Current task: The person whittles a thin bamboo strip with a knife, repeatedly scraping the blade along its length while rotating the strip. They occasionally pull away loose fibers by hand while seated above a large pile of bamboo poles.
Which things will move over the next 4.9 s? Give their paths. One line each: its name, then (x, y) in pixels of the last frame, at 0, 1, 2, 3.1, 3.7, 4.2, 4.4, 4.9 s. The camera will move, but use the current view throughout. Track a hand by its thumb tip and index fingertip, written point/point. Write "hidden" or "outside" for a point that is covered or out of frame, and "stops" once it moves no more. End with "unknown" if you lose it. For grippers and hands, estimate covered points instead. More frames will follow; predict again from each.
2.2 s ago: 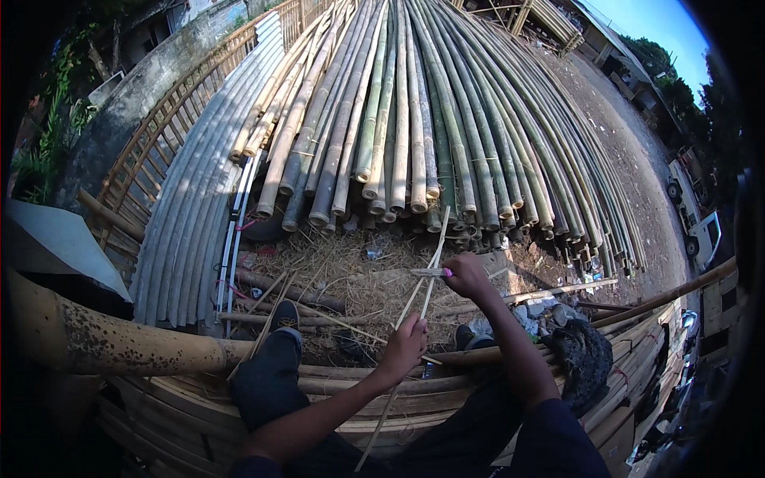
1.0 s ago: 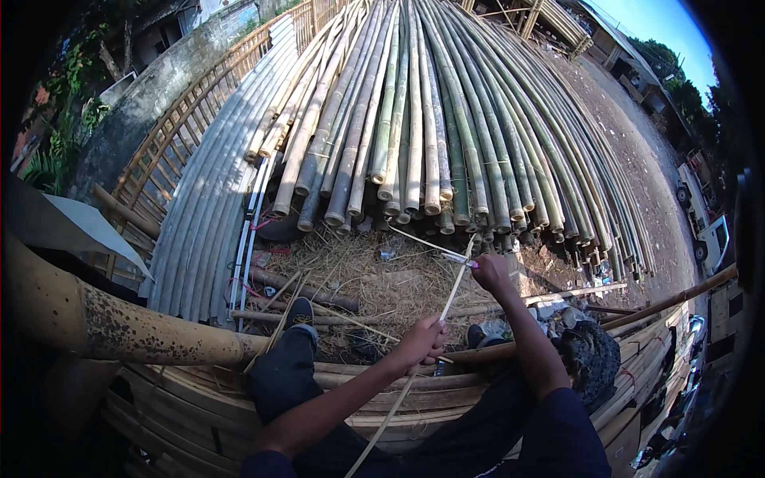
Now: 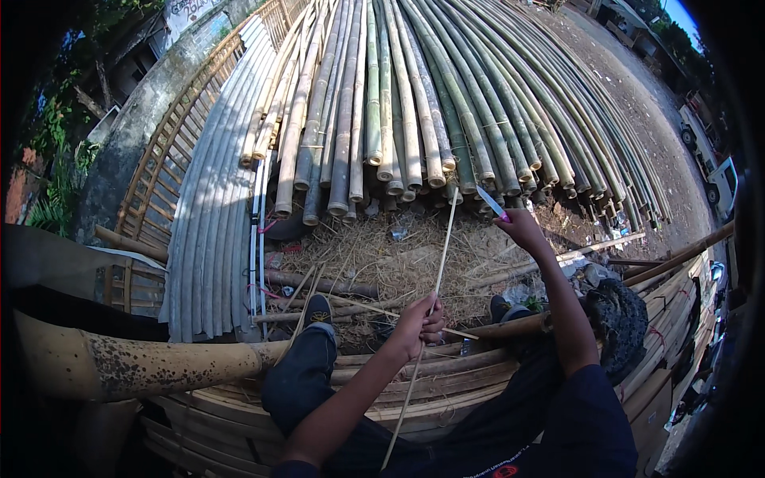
thin bamboo strip: (429, 317) (446, 313) (439, 324) (439, 324) (453, 333) (479, 345) (443, 314) (429, 308)
knife with pink handle: (498, 212) (495, 203) (451, 243) (439, 265) (469, 230) (501, 214) (499, 200) (477, 227)
left hand: (432, 291)/(437, 305) (445, 299)/(449, 314) (437, 286)/(440, 305) (441, 296)/(445, 312) (454, 307)/(459, 325) (481, 325)/(480, 342) (448, 287)/(450, 305) (432, 278)/(439, 298)
right hand: (496, 220)/(505, 224) (485, 205)/(476, 215) (448, 244)/(459, 247) (442, 258)/(454, 258) (463, 234)/(476, 239) (498, 213)/(504, 222) (491, 201)/(487, 220) (465, 224)/(468, 244)

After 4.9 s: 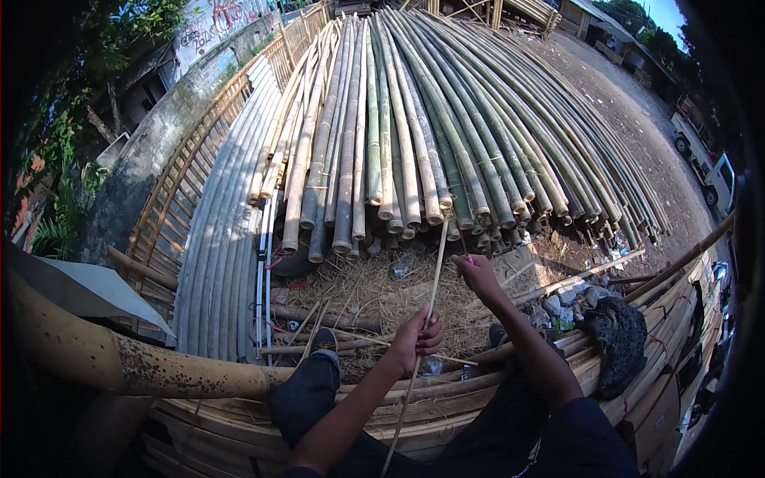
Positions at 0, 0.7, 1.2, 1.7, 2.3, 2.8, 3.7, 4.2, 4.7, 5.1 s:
thin bamboo strip: (424, 329) (443, 340) (429, 329) (435, 328) (431, 328) (441, 334) (432, 339) (426, 319) (433, 321) (429, 326)
knife with pink handle: (467, 256) (484, 248) (441, 293) (497, 238) (447, 294) (497, 233) (453, 263) (440, 294) (476, 254) (435, 299)
left hand: (427, 302)/(433, 320) (449, 324)/(447, 334) (434, 315)/(434, 309) (440, 312)/(445, 319) (427, 302)/(433, 319) (442, 312)/(442, 335) (442, 320)/(439, 335) (428, 301)/(434, 314) (437, 306)/(443, 320) (429, 308)/(434, 323)
right hand: (456, 254)/(459, 271) (476, 248)/(485, 256) (435, 293)/(450, 292) (484, 244)/(494, 255) (434, 298)/(451, 296) (483, 236)/(487, 250) (450, 267)/(462, 271) (434, 295)/(447, 292) (464, 256)/(481, 262) (436, 296)/(446, 293)

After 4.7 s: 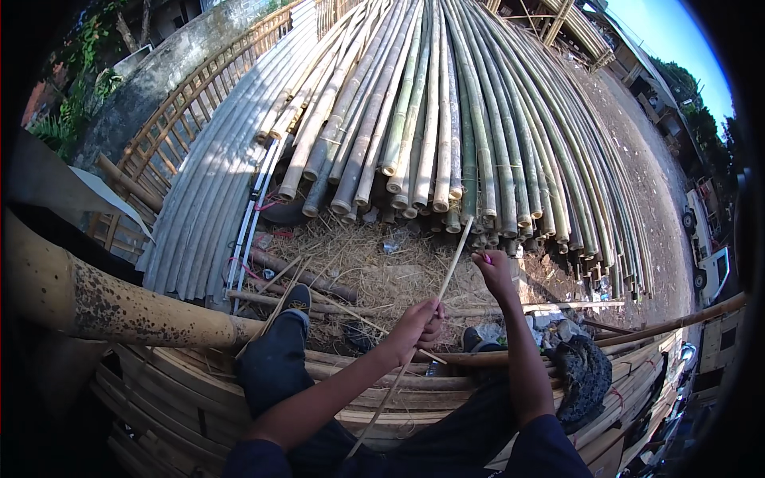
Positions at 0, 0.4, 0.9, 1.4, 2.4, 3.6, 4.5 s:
thin bamboo strip: (430, 314) (425, 318) (443, 336) (423, 319) (422, 324) (432, 329) (427, 324)
knife with pink handle: (485, 256) (435, 291) (485, 247) (441, 283) (438, 284) (498, 237) (456, 259)
left hand: (439, 299)/(441, 315) (430, 299)/(431, 316) (443, 320)/(441, 338) (430, 298)/(430, 317) (427, 302)/(428, 317) (439, 308)/(438, 324) (436, 306)/(433, 326)
right hand: (474, 254)/(488, 265) (437, 288)/(447, 287) (480, 251)/(486, 257) (437, 281)/(450, 283) (440, 281)/(450, 281) (488, 240)/(482, 255) (458, 259)/(465, 267)

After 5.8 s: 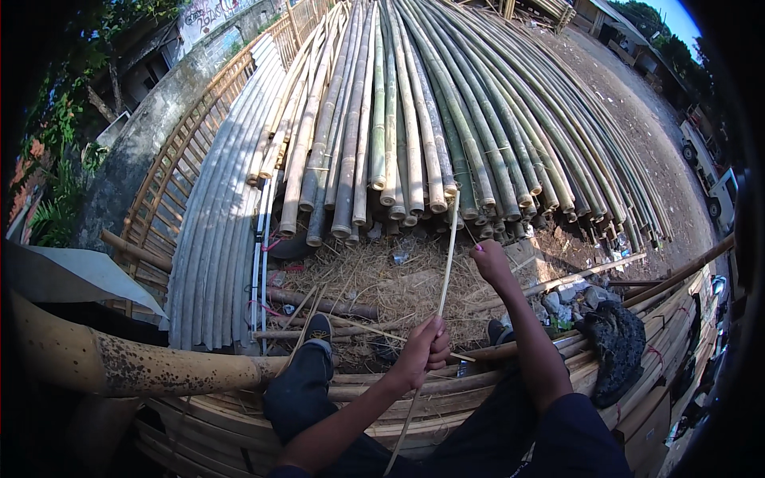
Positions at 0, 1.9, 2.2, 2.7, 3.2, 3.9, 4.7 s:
thin bamboo strip: (436, 326) (422, 310) (436, 318) (443, 326) (417, 320) (426, 319) (427, 324)
knife with pink handle: (476, 245) (433, 291) (472, 244) (484, 237) (429, 287) (434, 292) (452, 264)
left hand: (435, 312)/(438, 328) (420, 298)/(425, 313) (434, 309)/(438, 324) (442, 321)/(444, 332) (425, 308)/(425, 317) (427, 308)/(433, 320) (429, 311)/(433, 322)
right hand: (467, 251)/(475, 259) (431, 291)/(440, 291) (467, 248)/(474, 256) (477, 242)/(483, 249) (435, 284)/(442, 284) (434, 286)/(444, 284) (455, 262)/(462, 264)

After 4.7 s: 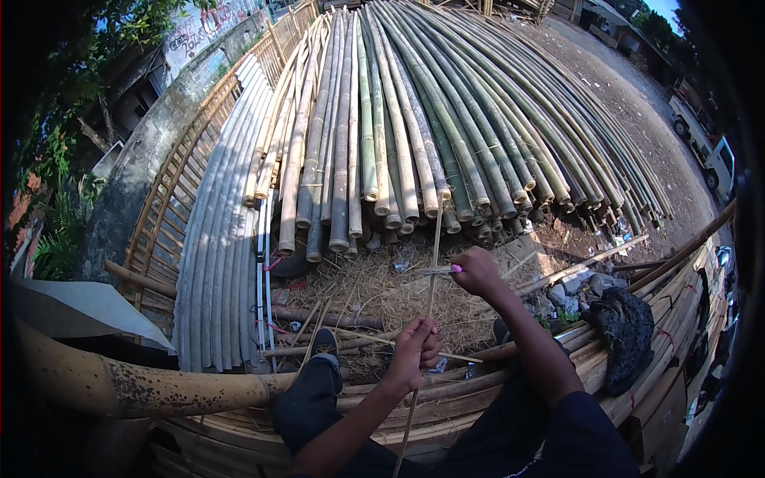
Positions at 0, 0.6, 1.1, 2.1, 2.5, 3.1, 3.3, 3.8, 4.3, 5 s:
thin bamboo strip: (427, 331) (429, 329) (423, 329) (424, 338) (427, 341) (434, 344) (436, 348) (439, 359) (423, 339) (453, 362)
knife with pink handle: (449, 269) (505, 219) (433, 294) (427, 305) (445, 270) (450, 261) (455, 260) (452, 257) (438, 287) (488, 232)
right hand: (452, 267)/(460, 268) (502, 220)/(508, 232) (440, 281)/(450, 281) (430, 301)/(438, 299) (445, 275)/(454, 276) (447, 257)/(459, 266) (442, 262)/(457, 270) (447, 262)/(456, 267) (437, 287)/(450, 287) (477, 231)/(485, 241)

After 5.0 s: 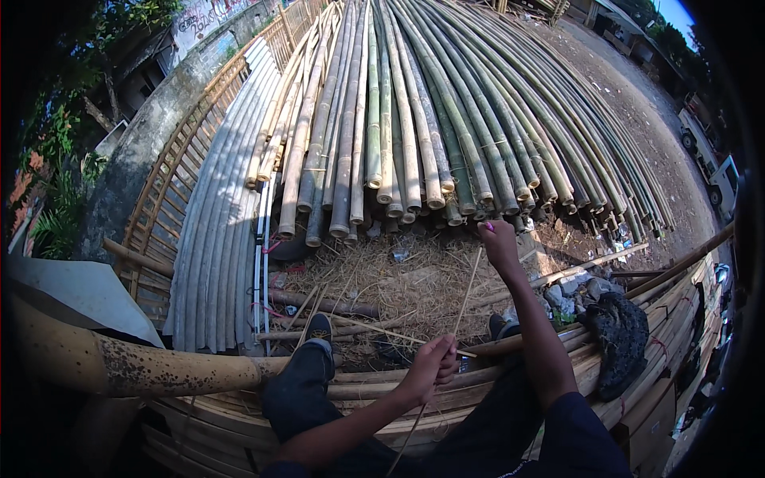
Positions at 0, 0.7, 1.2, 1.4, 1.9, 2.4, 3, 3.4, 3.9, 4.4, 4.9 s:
thin bamboo strip: (447, 354) (432, 339) (420, 333) (418, 337) (418, 329) (427, 337) (415, 329) (432, 341) (430, 325) (417, 315) (437, 336)
knife with pink handle: (488, 225) (486, 228) (424, 300) (428, 276) (428, 293) (487, 229) (425, 288) (497, 220) (467, 228) (420, 295) (474, 228)
left hand: (448, 332)/(451, 348) (438, 319)/(444, 333) (418, 309)/(423, 325) (424, 316)/(427, 332) (417, 304)/(424, 321) (429, 311)/(437, 328) (418, 307)/(424, 318) (438, 321)/(446, 328) (429, 306)/(440, 315) (417, 301)/(424, 311) (432, 317)/(437, 327)
right hand: (477, 222)/(485, 234) (476, 226)/(486, 238) (427, 297)/(436, 292) (436, 276)/(443, 275) (431, 292)/(441, 290) (475, 227)/(487, 241) (425, 286)/(436, 287) (484, 220)/(486, 236) (455, 223)/(449, 239) (427, 292)/(434, 288) (473, 231)/(476, 236)

